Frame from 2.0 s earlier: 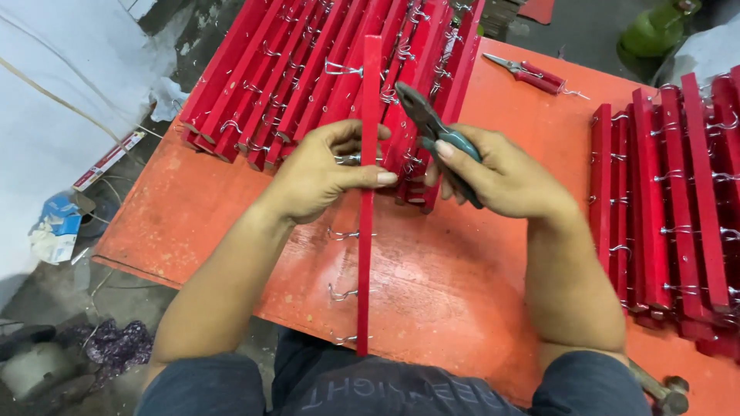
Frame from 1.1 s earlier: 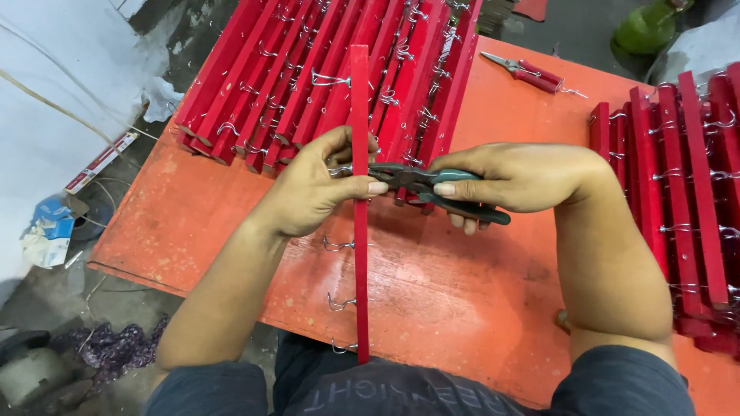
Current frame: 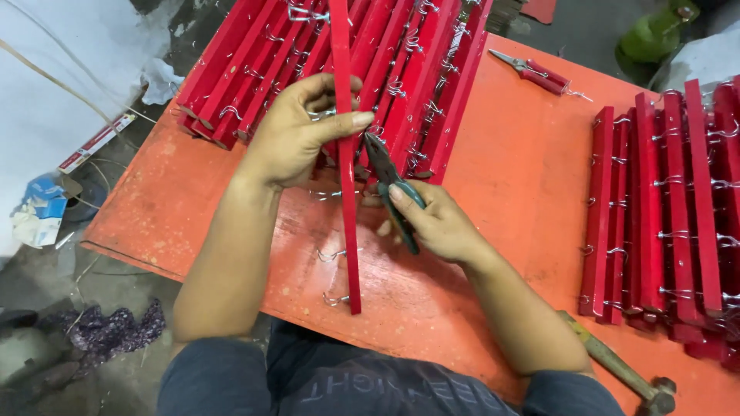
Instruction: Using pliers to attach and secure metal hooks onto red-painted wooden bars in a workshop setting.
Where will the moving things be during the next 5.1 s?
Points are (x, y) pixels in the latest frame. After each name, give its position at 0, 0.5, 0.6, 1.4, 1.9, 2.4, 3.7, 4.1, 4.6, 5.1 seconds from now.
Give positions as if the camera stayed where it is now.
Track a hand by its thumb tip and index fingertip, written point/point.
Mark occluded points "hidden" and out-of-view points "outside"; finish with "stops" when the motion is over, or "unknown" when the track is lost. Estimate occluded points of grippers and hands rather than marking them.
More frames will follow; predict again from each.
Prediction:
teal-handled pliers: (392, 187) (432, 127) (443, 119) (456, 125) (450, 130) (469, 136) (466, 162) (433, 180) (466, 154) (469, 153)
red wooden bar with hooks: (347, 168) (408, 112) (421, 106) (435, 103) (433, 105) (431, 104) (424, 108) (419, 106) (411, 131) (436, 157)
left hand: (371, 120)/(363, 87) (394, 51)/(383, 13) (398, 71)/(395, 40) (443, 153)/(436, 88) (442, 154)/(437, 107) (443, 158)/(442, 109) (434, 156)/(432, 115) (431, 152)/(429, 108) (427, 100)/(427, 86) (430, 111)/(445, 93)
right hand: (385, 192)/(375, 203) (393, 163)/(423, 153) (405, 155)/(427, 143) (404, 161)/(426, 133) (406, 168)/(426, 138) (461, 152)/(456, 158) (471, 149)/(487, 193) (448, 164)/(424, 212) (450, 171)/(442, 158) (435, 173)/(442, 130)

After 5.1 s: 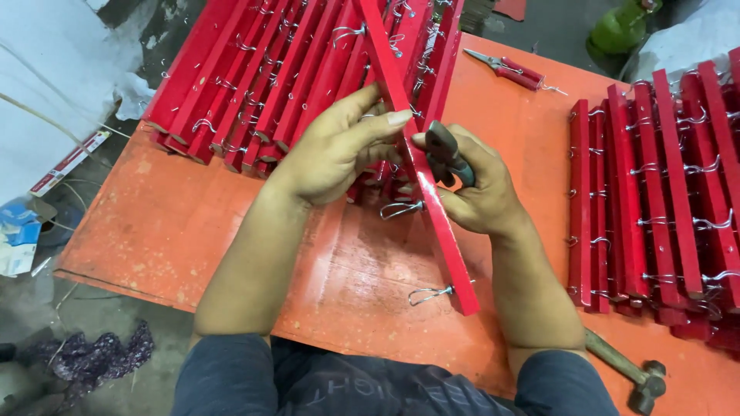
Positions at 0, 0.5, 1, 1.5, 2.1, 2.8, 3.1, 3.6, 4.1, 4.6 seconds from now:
teal-handled pliers: (449, 156) (641, 113) (524, 160) (466, 146) (424, 159) (411, 167) (412, 175) (454, 162) (453, 190) (453, 190)
red wooden bar with hooks: (416, 162) (531, 129) (505, 132) (434, 162) (396, 186) (384, 202) (386, 212) (387, 216) (387, 220) (389, 223)
left hand: (406, 117)/(420, 98) (445, 201)/(452, 136) (433, 226)/(458, 219) (418, 121)/(424, 96) (310, 61)/(397, 55) (336, 74)/(384, 65) (377, 101)/(382, 64) (385, 117)/(405, 84) (404, 139)/(415, 91) (411, 142)/(419, 97)
right hand: (416, 178)/(421, 135) (580, 171)/(567, 125) (563, 98)/(540, 114) (442, 147)/(439, 150) (399, 174)/(403, 169) (388, 187)/(389, 180) (391, 194)/(391, 187) (457, 176)/(455, 186) (471, 194)/(453, 204) (463, 189)/(464, 214)

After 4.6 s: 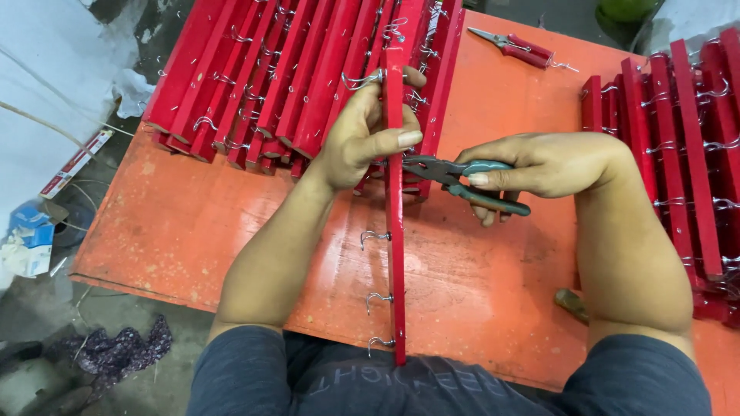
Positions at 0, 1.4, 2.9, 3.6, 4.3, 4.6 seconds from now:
teal-handled pliers: (460, 181) (424, 171) (391, 160) (446, 124) (444, 111) (428, 125)
red wooden bar with hooks: (395, 220) (392, 222) (372, 227) (377, 240) (381, 241) (375, 241)
left hand: (415, 136)/(423, 87) (403, 125)/(410, 75) outside/(370, 56) (388, 44)/(363, 74) (392, 53)/(379, 77) (374, 52)/(365, 76)
right hand: (471, 180)/(472, 206) (402, 213)/(403, 179) (370, 204)/(366, 173) (457, 125)/(443, 147) (453, 109)/(434, 130) (431, 121)/(445, 156)

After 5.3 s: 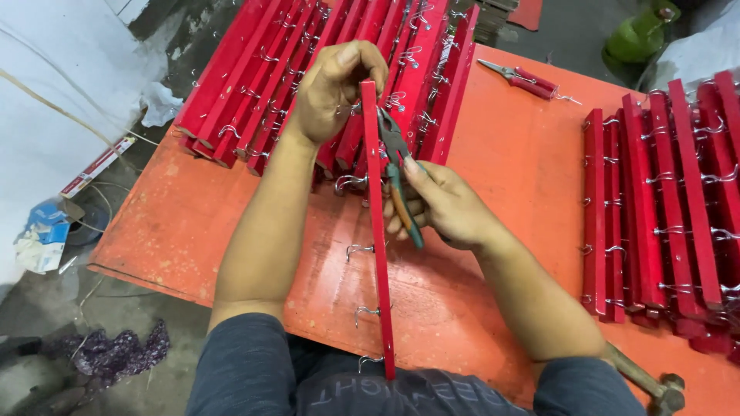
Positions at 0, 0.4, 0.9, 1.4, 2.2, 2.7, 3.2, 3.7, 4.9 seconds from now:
teal-handled pliers: (399, 171) (416, 213) (470, 127) (384, 124) (405, 99) (397, 103) (396, 103) (400, 102) (663, 225)
red wooden bar with hooks: (378, 239) (394, 226) (435, 163) (340, 123) (286, 73) (286, 76) (286, 75) (287, 66) hidden
left hand: (353, 47)/(381, 90) (355, 35)/(404, 61) (428, 171)/(400, 144) (347, 125)/(325, 132) (293, 49)/(277, 58) (298, 50)/(281, 58) (300, 45)/(284, 48) (302, 43)/(279, 37) (577, 163)/(576, 156)
right hand: (408, 165)/(392, 194) (394, 243)/(398, 224) (441, 130)/(449, 136) (362, 130)/(364, 128) (387, 119)/(396, 122) (380, 121)/(390, 125) (379, 121)/(392, 128) (384, 119)/(394, 126) (637, 240)/(658, 235)

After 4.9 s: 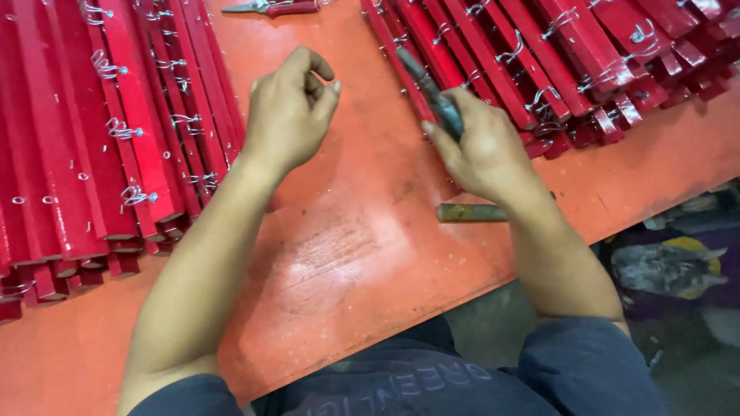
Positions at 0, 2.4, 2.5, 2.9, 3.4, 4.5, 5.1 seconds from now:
teal-handled pliers: (437, 99) outside (516, 18) (390, 30) (102, 126) (93, 193) (99, 201)
red wooden bar with hooks: hidden hidden outside (135, 87) (26, 157) (132, 274) (124, 299)
right hand: (426, 128)/(441, 110) outside outside (314, 23)/outside (48, 167)/(98, 157) (92, 255)/(136, 235) (111, 264)/(141, 237)

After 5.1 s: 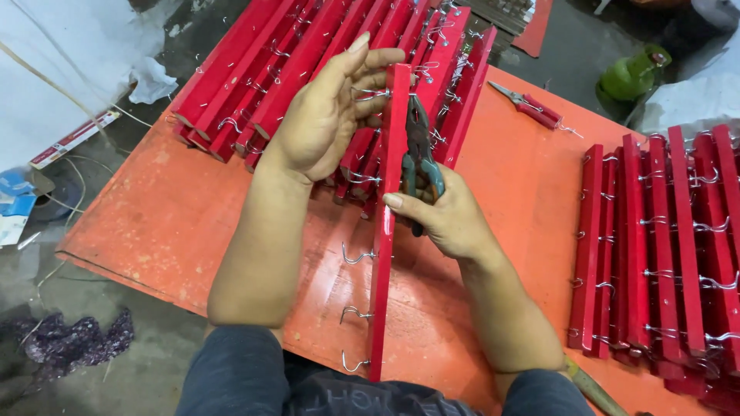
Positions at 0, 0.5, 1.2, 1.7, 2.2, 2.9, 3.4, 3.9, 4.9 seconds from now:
teal-handled pliers: (420, 159) (410, 169) (453, 151) (459, 146) (455, 149) (414, 185) (417, 177) (446, 159) (467, 156)
red wooden bar with hooks: (387, 229) (384, 247) (371, 255) (378, 258) (376, 256) (383, 249) (395, 226) (415, 203) (426, 193)
left hand: (357, 42)/(409, 59) (383, 90)/(403, 76) (383, 141)/(378, 93) (396, 145)/(396, 96) (390, 142)/(387, 94) (401, 131)/(398, 91) (407, 79)/(388, 36) (402, 115)/(420, 111) (421, 141)/(410, 151)
right hand: (386, 198)/(413, 197) (384, 217)/(389, 196) (469, 158)/(460, 178) (473, 154)/(458, 165) (456, 148)/(484, 179) (423, 181)/(403, 202) (391, 217)/(393, 181) (404, 201)/(421, 179) (415, 192)/(429, 174)

